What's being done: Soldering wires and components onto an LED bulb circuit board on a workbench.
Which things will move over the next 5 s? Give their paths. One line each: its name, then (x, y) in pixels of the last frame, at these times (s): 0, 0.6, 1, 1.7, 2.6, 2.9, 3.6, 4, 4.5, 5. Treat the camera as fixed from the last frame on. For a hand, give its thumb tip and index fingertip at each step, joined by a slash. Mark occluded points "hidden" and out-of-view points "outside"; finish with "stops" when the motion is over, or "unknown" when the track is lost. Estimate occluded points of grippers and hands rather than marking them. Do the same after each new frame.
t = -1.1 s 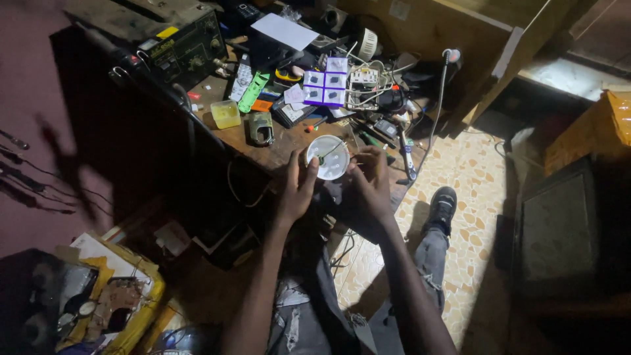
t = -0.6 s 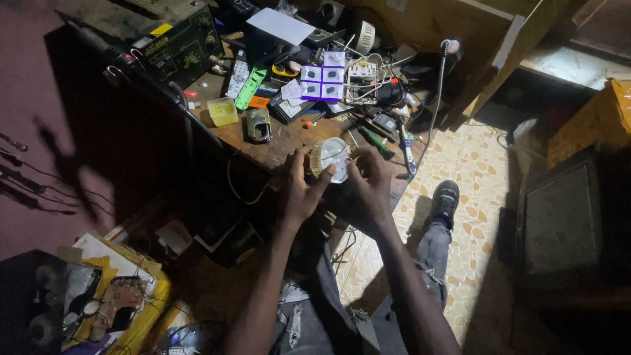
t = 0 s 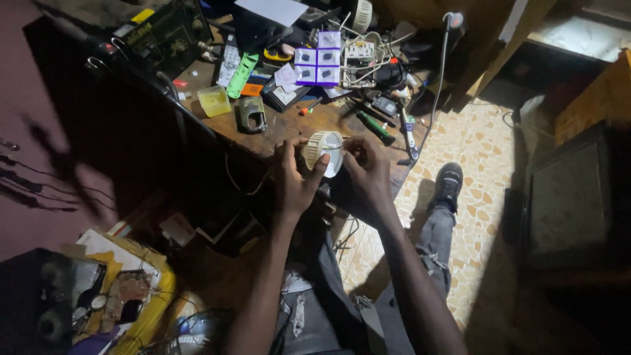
white round LED bulb housing with wired circuit board: (323, 154) (318, 154) (323, 143) (325, 134) (326, 133) (321, 135) (320, 136) (320, 135) (318, 132) (320, 130)
left hand: (329, 157)/(306, 143) (326, 163)/(303, 144) (320, 142)/(313, 124) (322, 137)/(332, 129) (331, 138)/(329, 132) (330, 141)/(328, 136) (321, 143)/(324, 135) (324, 141)/(329, 131) (323, 134)/(325, 130) (329, 132)/(324, 130)
right hand: (338, 155)/(340, 146) (343, 152)/(343, 136) (350, 143)/(347, 133) (349, 134)/(350, 131) (340, 136)/(340, 130) (332, 139)/(331, 133) (328, 141)/(329, 133) (330, 138)/(332, 134) (339, 137)/(342, 136) (337, 136)/(342, 135)

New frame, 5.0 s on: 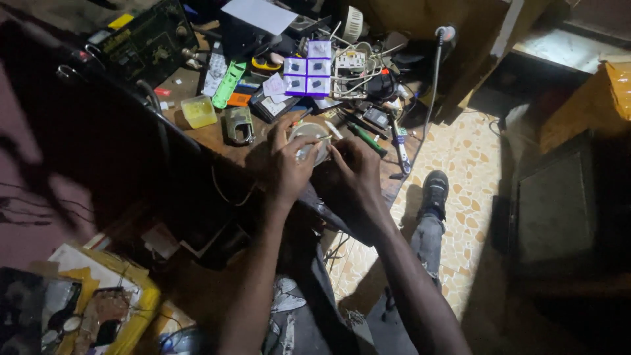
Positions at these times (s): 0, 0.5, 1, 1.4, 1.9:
right hand: (327, 149)/(332, 148) (320, 153)/(323, 149) (320, 157)/(321, 152) (323, 154)/(324, 151) (326, 149)/(326, 136)

